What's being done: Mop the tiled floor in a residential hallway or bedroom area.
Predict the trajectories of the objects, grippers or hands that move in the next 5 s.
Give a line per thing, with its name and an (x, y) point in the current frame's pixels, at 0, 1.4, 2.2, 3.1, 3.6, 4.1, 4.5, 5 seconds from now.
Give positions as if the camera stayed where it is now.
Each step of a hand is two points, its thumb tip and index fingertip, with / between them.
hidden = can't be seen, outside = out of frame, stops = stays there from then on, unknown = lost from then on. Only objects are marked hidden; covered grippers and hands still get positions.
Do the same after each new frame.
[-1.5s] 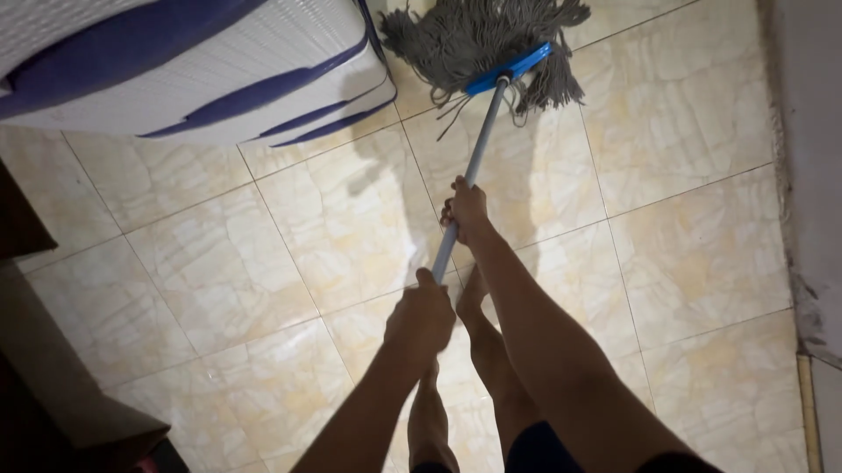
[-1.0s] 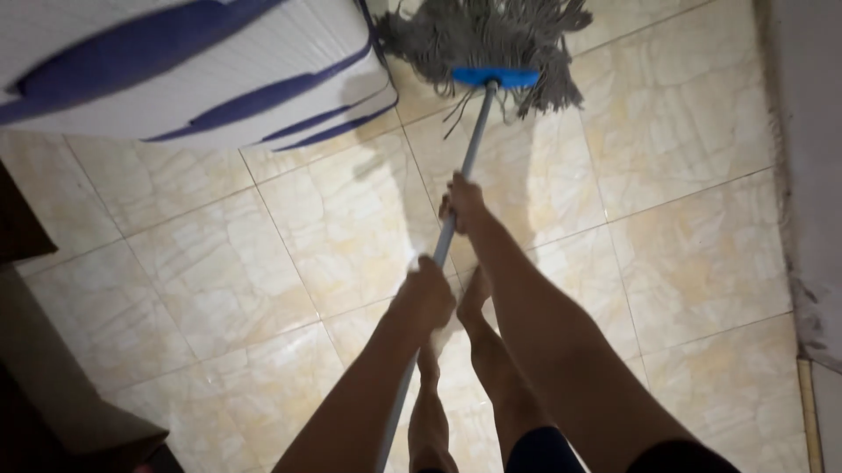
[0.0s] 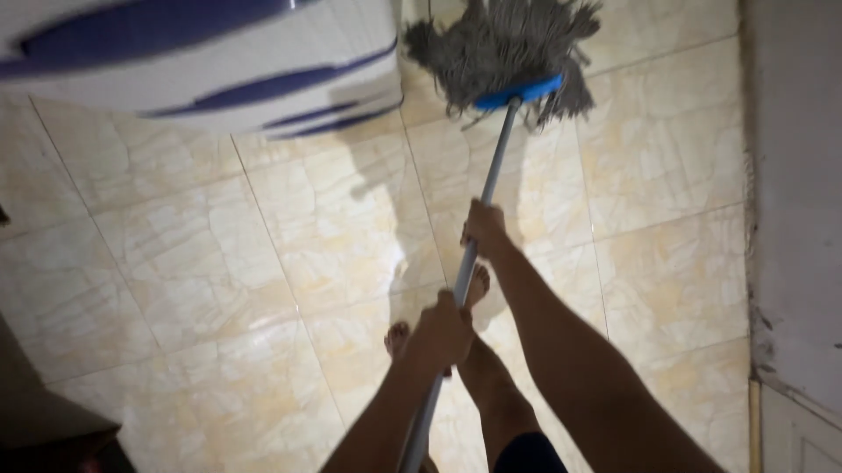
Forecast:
grey string mop with blue head and grey handle: (514, 101) (510, 78) (530, 89) (527, 192) (540, 92) (547, 182) (569, 168) (624, 277)
left hand: (468, 306)/(450, 306) (457, 304)/(454, 289) (488, 228)/(487, 197) (508, 351)/(508, 314) (509, 241)/(496, 207) (521, 293)/(515, 267) (547, 288)/(536, 253) (585, 410)/(589, 370)
right hand: (472, 197)/(468, 214) (467, 173)/(462, 191) (492, 223)/(474, 227) (516, 409)/(506, 393) (523, 348)/(543, 305) (539, 346)/(540, 327) (564, 353)/(571, 326) (582, 468)/(593, 441)

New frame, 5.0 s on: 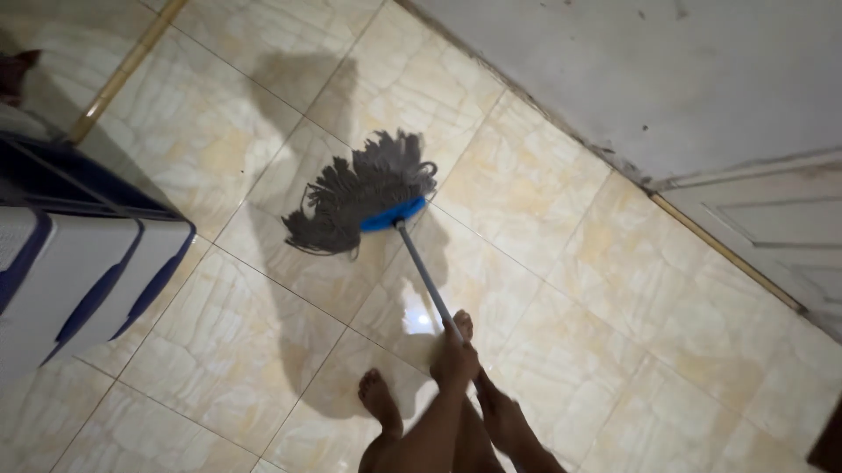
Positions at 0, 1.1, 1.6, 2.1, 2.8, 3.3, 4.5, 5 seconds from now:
grey string mop with blue head and grey handle: (399, 223) (427, 187) (373, 80) (335, 21) (521, 159) (674, 278) (840, 331) (775, 368)
left hand: (467, 342)/(441, 310) (507, 296)/(477, 276) (443, 183)/(414, 165) (402, 118)/(373, 102) (549, 266)/(523, 238) (647, 373)/(623, 336) (766, 395)/(750, 363) (734, 472)/(710, 430)
right hand: (479, 395)/(477, 364) (534, 341)/(527, 311) (458, 207)/(453, 188) (421, 128)/(413, 109) (579, 299)/(576, 276) (702, 418)/(693, 395) (841, 436)/(827, 420) outside

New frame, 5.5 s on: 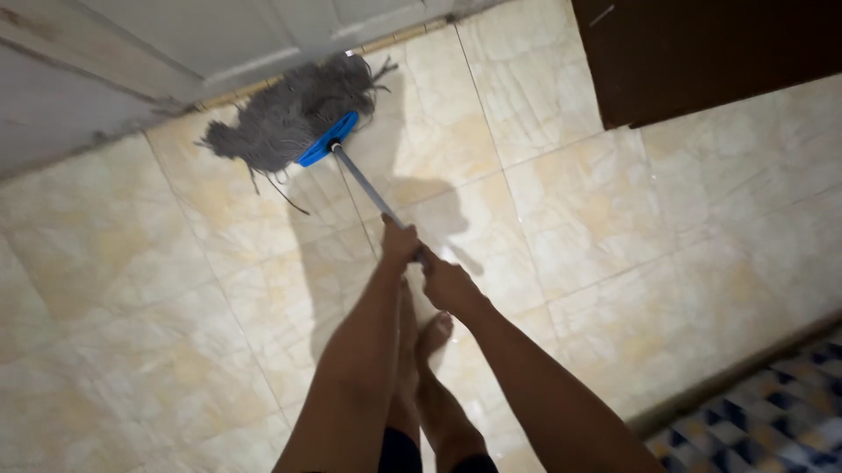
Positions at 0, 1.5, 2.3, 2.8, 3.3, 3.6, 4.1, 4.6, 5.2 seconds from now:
grey string mop with blue head and grey handle: (335, 146) (332, 200) (270, 207) (276, 205) (206, 202) (228, 212) (359, 281) (347, 216) (385, 234)
left hand: (413, 226)/(380, 216) (438, 232)/(407, 235) (385, 226)/(357, 234) (400, 236)/(369, 241) (323, 228)/(333, 226) (341, 256)/(324, 254) (452, 412)/(419, 387) (421, 317)/(408, 310) (466, 373)/(433, 347)
right hand: (428, 281)/(421, 251) (476, 276)/(455, 254) (394, 256)/(392, 251) (416, 273)/(411, 260) (324, 230)/(318, 226) (338, 266)/(343, 267) (401, 364)/(387, 329) (393, 279)/(389, 273) (433, 318)/(429, 294)

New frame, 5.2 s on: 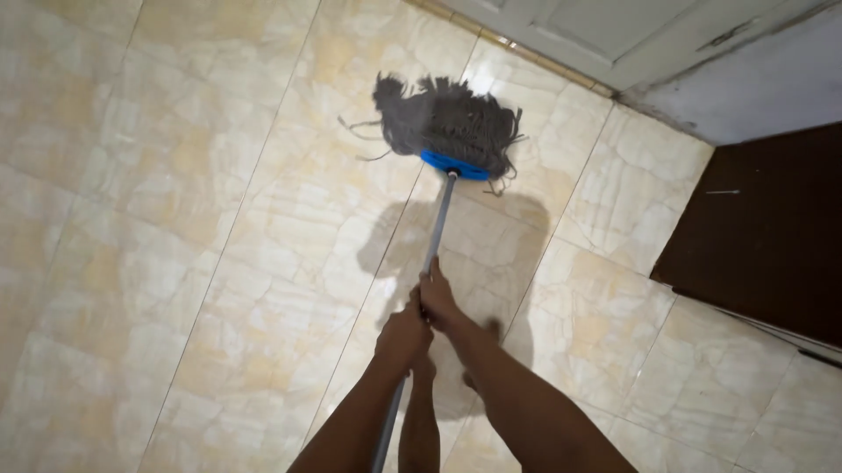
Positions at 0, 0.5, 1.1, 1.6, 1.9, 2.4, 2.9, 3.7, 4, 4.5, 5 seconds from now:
grey string mop with blue head and grey handle: (453, 173) (489, 154) (554, 126) (533, 227) (537, 223) (535, 223) (538, 223) (563, 207) (564, 251) (635, 222) (664, 228)
left hand: (424, 320)/(415, 281) (466, 310)/(456, 287) (542, 232)/(532, 228) (516, 378)/(499, 329) (522, 325)/(515, 294) (514, 356)/(503, 317) (512, 342)/(505, 308) (541, 310)/(532, 280) (540, 367)/(540, 329) (606, 320)/(601, 289) (641, 307)/(636, 289)
right hand: (421, 272)/(432, 256) (453, 258)/(468, 234) (519, 197)/(515, 193) (485, 310)/(502, 287) (504, 286)/(506, 272) (506, 286)/(519, 269) (505, 285)/(517, 271) (528, 256)/(542, 241) (530, 308)/(544, 293) (587, 264)/(596, 252) (621, 253)/(617, 252)

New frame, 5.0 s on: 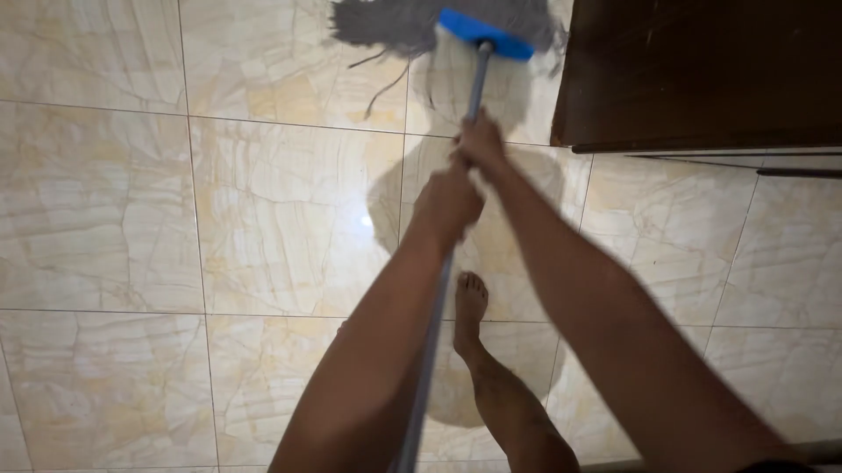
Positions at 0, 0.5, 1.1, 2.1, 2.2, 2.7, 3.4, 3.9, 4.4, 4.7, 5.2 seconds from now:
grey string mop with blue head and grey handle: (485, 49) (490, 82) (495, 90) (517, 51) (496, 86) (425, 117) (463, 179) (472, 350) (464, 361) (521, 388) (563, 394)
left hand: (466, 188)/(464, 162) (477, 247)/(453, 205) (477, 251)/(454, 209) (501, 206)/(488, 183) (484, 269)/(463, 228) (465, 280)/(449, 245) (526, 326)/(502, 300) outside/(544, 472) outside outside outside
right hand: (464, 117)/(464, 118) (459, 181)/(468, 165) (459, 199)/(480, 176) (485, 146)/(484, 150) (468, 194)/(465, 193) (435, 199)/(434, 194) (489, 264)/(486, 240) (528, 441)/(522, 400) (496, 445)/(494, 412) outside/(537, 448) outside/(575, 454)

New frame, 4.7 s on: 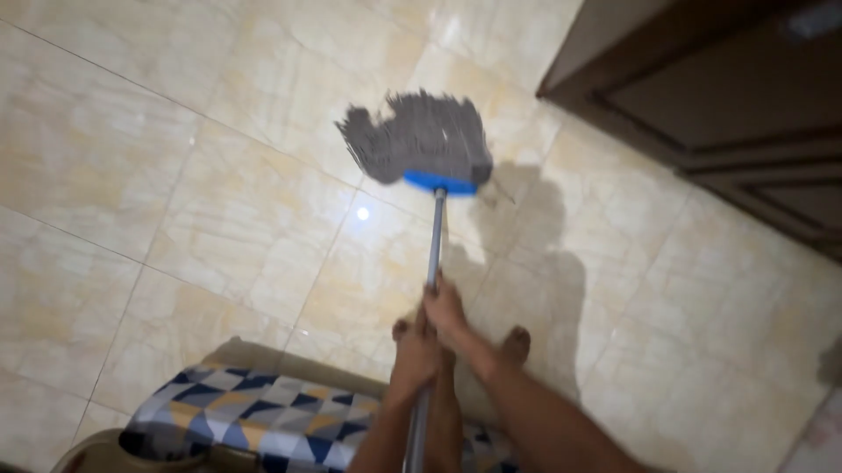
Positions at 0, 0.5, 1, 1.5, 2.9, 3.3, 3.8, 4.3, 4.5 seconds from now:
grey string mop with blue head and grey handle: (439, 193) (469, 211) (535, 175) (557, 208) (637, 240) (649, 273) (714, 259) (726, 283) (661, 288)
left hand: (435, 334)/(422, 304) (464, 354)/(451, 329) (542, 297)/(524, 277) (569, 336)/(555, 311) (618, 372)/(598, 344) (614, 398)/(617, 370) (694, 373)/(678, 343) (724, 406)/(697, 363) (672, 432)/(643, 396)
right hand: (426, 287)/(434, 269) (452, 308)/(463, 286) (509, 256)/(519, 237) (534, 291)/(539, 271) (589, 316)/(602, 297) (600, 347)/(614, 327) (641, 314)/(648, 299) (665, 337)/(661, 327) (619, 364)/(625, 345)

